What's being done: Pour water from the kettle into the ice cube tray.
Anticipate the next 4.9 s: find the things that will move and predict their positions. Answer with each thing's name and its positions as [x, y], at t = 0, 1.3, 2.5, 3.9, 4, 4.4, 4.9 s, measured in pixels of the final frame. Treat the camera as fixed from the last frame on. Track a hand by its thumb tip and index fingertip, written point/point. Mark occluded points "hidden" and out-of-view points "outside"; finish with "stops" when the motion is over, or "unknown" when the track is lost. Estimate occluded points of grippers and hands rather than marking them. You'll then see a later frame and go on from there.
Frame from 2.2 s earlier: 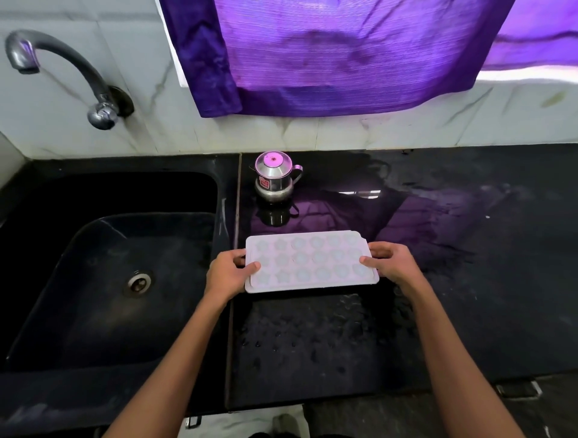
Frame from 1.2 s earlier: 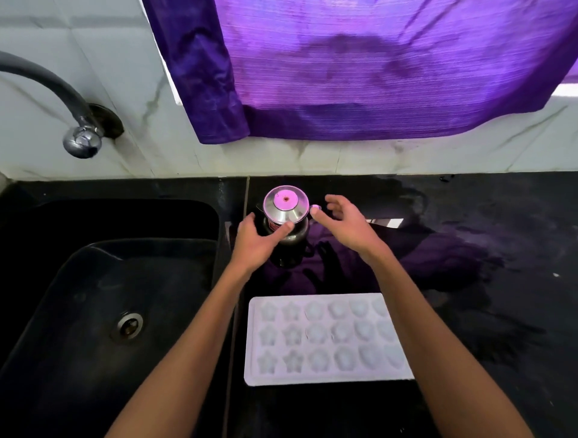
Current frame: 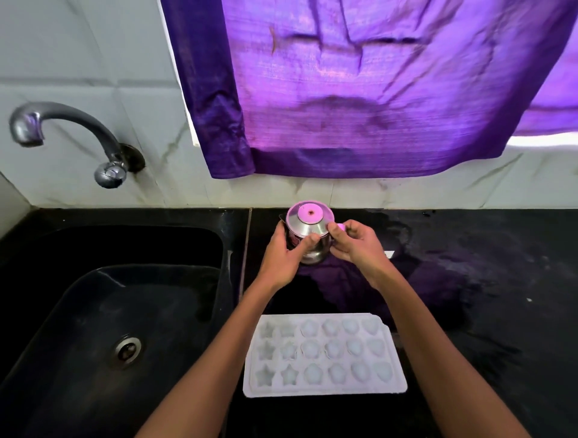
small steel kettle with lid: [310, 230] [438, 331] [438, 327] [445, 354] [448, 355] [452, 349] [452, 356]
left hand: [318, 235]/[302, 218] [420, 333]/[422, 321] [419, 327]/[424, 314] [431, 355]/[439, 344] [434, 355]/[441, 345] [438, 352]/[439, 333] [440, 360]/[426, 330]
right hand: [327, 223]/[329, 233] [455, 316]/[470, 332] [456, 312]/[466, 323] [461, 336]/[474, 346] [464, 337]/[477, 346] [472, 331]/[482, 338] [486, 351]/[486, 352]

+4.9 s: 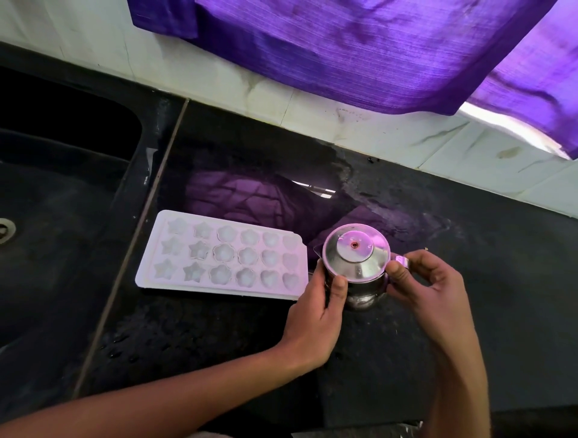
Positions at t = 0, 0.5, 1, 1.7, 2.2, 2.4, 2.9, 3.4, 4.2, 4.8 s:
small steel kettle with lid: [358, 266] [352, 289] [361, 288] [371, 272] [339, 239] [331, 236] [332, 237] [335, 238] [334, 253] [339, 260]
left hand: [346, 269]/[341, 247] [335, 296]/[339, 280] [344, 296]/[349, 278] [355, 285]/[352, 255] [322, 244]/[326, 231] [313, 237]/[320, 230] [311, 239]/[321, 234] [315, 241]/[325, 236] [317, 260]/[319, 247] [325, 266]/[325, 250]
right hand: [388, 264]/[386, 269] [371, 280]/[379, 287] [382, 278]/[390, 286] [408, 269]/[404, 276] [364, 230]/[366, 239] [353, 222]/[357, 231] [351, 222]/[358, 230] [356, 222]/[364, 229] [354, 239]/[360, 244] [358, 244]/[365, 249]

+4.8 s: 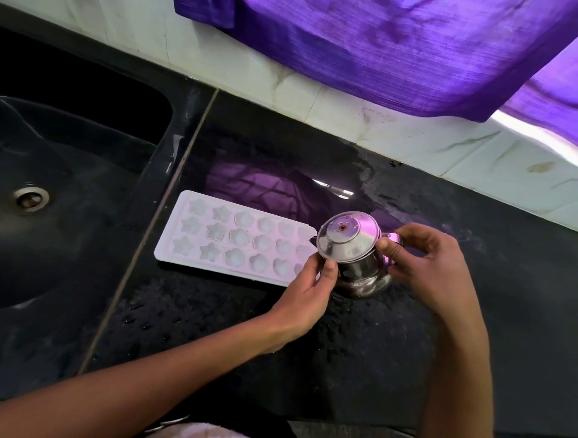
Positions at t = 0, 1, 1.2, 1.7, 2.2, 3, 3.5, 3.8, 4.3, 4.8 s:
small steel kettle with lid: [354, 253] [355, 258] [347, 268] [348, 274] [356, 274] [336, 232] [323, 220] [324, 220] stops
left hand: [339, 257]/[340, 244] [342, 258]/[334, 239] [337, 275]/[326, 249] [337, 280]/[328, 258] [345, 284]/[335, 253] [323, 237]/[321, 221] [308, 225]/[313, 209] [308, 223]/[315, 212] [313, 221]/[321, 206] [311, 223]/[313, 203]
right hand: [375, 238]/[382, 244] [382, 253]/[383, 255] [369, 260]/[375, 264] [369, 265]/[376, 272] [379, 266]/[384, 270] [364, 223]/[365, 229] [341, 201]/[349, 209] [341, 201]/[349, 209] [347, 201]/[355, 209] [351, 206]/[354, 212]

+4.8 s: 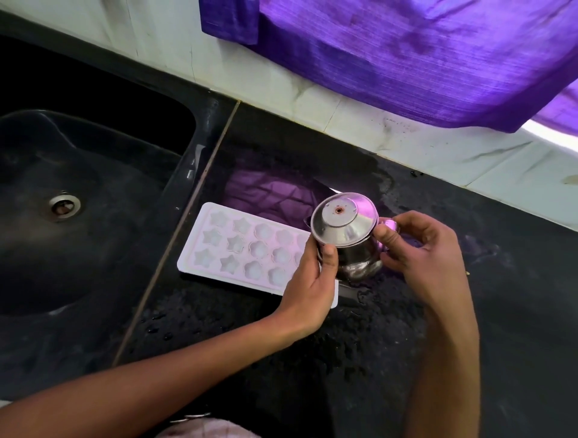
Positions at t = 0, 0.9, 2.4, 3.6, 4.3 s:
small steel kettle with lid: [349, 236] [350, 257] [347, 279] [334, 240] [322, 228]
left hand: [333, 241]/[334, 219] [333, 261]/[333, 239] [335, 289]/[322, 257] [323, 244]/[316, 215] [307, 234]/[303, 215]
right hand: [373, 225]/[377, 231] [367, 240]/[376, 246] [365, 264]/[370, 267] [357, 225]/[365, 229] [335, 206]/[345, 207]

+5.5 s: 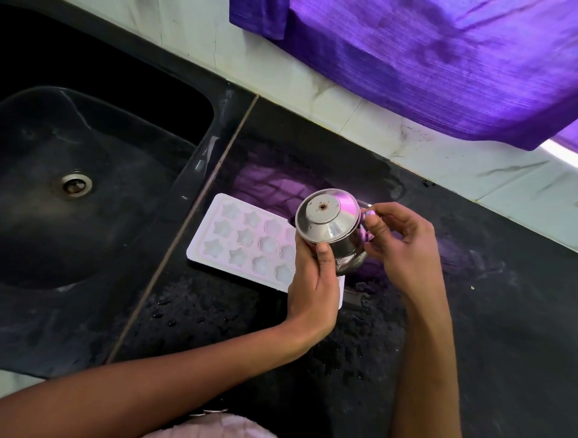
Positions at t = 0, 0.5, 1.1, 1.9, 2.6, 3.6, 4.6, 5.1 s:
small steel kettle with lid: [333, 230] [331, 241] [337, 238] [329, 254] [330, 255] [324, 221] [308, 217] [310, 215]
left hand: [326, 235]/[311, 210] [323, 249]/[309, 225] [334, 251]/[318, 218] [337, 271]/[310, 234] [336, 272]/[308, 241] [325, 235]/[300, 202] [299, 225]/[295, 207] [302, 223]/[295, 200]
right hand: [365, 213]/[360, 214] [353, 214]/[353, 211] [363, 213]/[363, 210] [354, 226]/[352, 225] [354, 228]/[352, 226] [363, 203]/[357, 200] [330, 189]/[327, 185] [332, 188]/[330, 186]

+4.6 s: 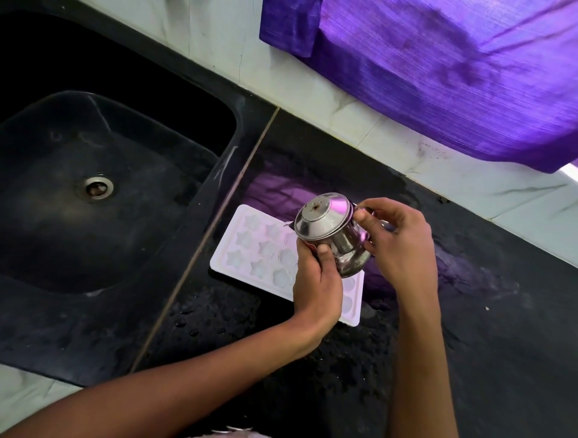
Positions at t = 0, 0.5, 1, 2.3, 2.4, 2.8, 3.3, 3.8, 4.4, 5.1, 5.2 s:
small steel kettle with lid: [332, 234] [335, 232] [333, 231] [337, 251] [338, 250] [324, 256] [321, 259] [329, 261] [321, 246] [306, 224] [306, 223]
left hand: [323, 242]/[318, 222] [327, 239]/[319, 216] [329, 241]/[316, 213] [335, 260]/[321, 234] [336, 260]/[319, 230] [334, 274]/[307, 244] [331, 279]/[299, 249] [334, 280]/[307, 247] [325, 261]/[293, 226] [293, 227]/[293, 214] [292, 225]/[293, 213]
right hand: [356, 208]/[354, 204] [360, 207]/[357, 205] [367, 210]/[360, 208] [367, 224]/[364, 227] [371, 223]/[366, 227] [355, 228]/[345, 232] [351, 230]/[340, 235] [358, 231]/[351, 236] [354, 221]/[351, 221] [313, 195]/[323, 195] [312, 194]/[321, 193]

